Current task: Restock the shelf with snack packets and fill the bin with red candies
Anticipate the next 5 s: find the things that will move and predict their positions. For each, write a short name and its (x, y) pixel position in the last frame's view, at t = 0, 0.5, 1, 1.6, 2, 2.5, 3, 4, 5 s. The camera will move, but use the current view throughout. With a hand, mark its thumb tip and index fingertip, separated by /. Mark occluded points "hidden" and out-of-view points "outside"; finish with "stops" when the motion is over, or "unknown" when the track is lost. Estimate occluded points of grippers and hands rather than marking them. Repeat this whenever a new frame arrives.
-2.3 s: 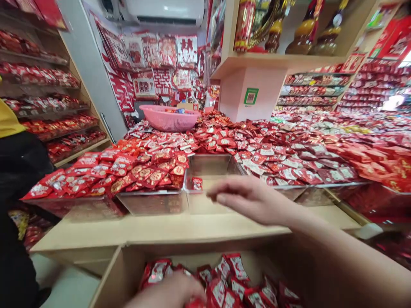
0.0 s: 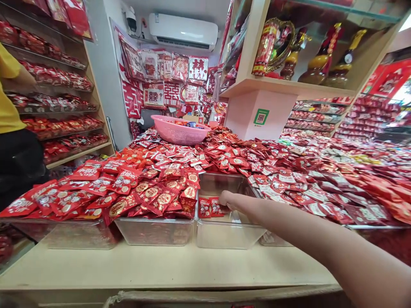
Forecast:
red snack packet with white lettering: hidden hidden hidden hidden hidden outside (215, 298) (205, 278) hidden

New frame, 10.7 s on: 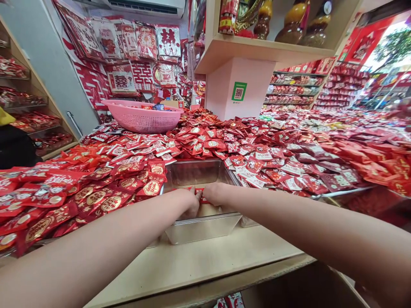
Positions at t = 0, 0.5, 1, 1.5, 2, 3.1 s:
red snack packet: (201, 196) (202, 195) (216, 201) stops
right hand: (213, 202)/(209, 200) (213, 197)/(208, 196) outside outside outside outside

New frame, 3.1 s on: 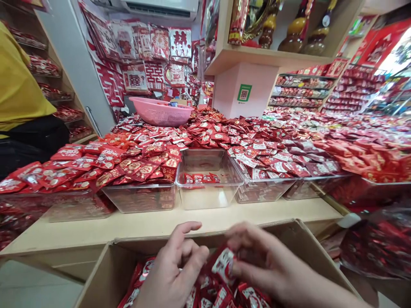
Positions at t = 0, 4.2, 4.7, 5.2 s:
red candy packet with white picture: (224, 264) (191, 199) stops
right hand: (233, 261)/(229, 238) (218, 184)/(215, 182) (206, 168)/(205, 168) (234, 291)/(229, 287)

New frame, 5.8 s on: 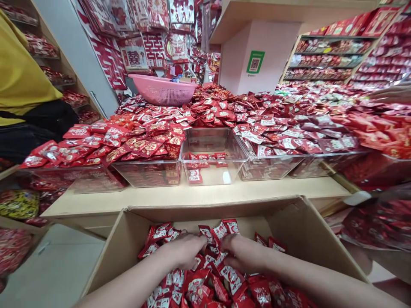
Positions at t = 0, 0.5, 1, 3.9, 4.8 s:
red candy packet with white picture: hidden (219, 234) (218, 230) (206, 174) (206, 174)
left hand: (197, 264)/(205, 253) (222, 233)/(221, 221) (225, 237)/(220, 229) (191, 269)/(195, 270) (214, 249)/(214, 229)
right hand: (229, 262)/(225, 259) (222, 243)/(222, 247) (226, 223)/(225, 227) (223, 262)/(218, 260) (220, 251)/(225, 257)

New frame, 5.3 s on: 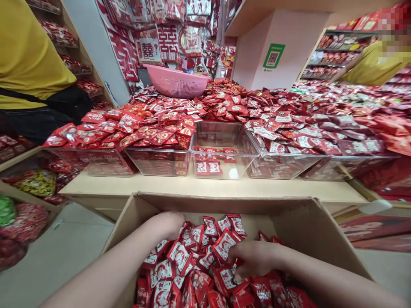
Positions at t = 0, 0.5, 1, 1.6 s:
red candy packet with white picture: hidden hidden (228, 227) (229, 207)
left hand: (174, 237)/(182, 235) (213, 232)/(214, 222) (221, 234)/(228, 226) (221, 201)/(219, 193)
right hand: (240, 280)/(229, 266) (239, 260)/(237, 255) (228, 233)/(226, 220) (238, 204)/(228, 205)

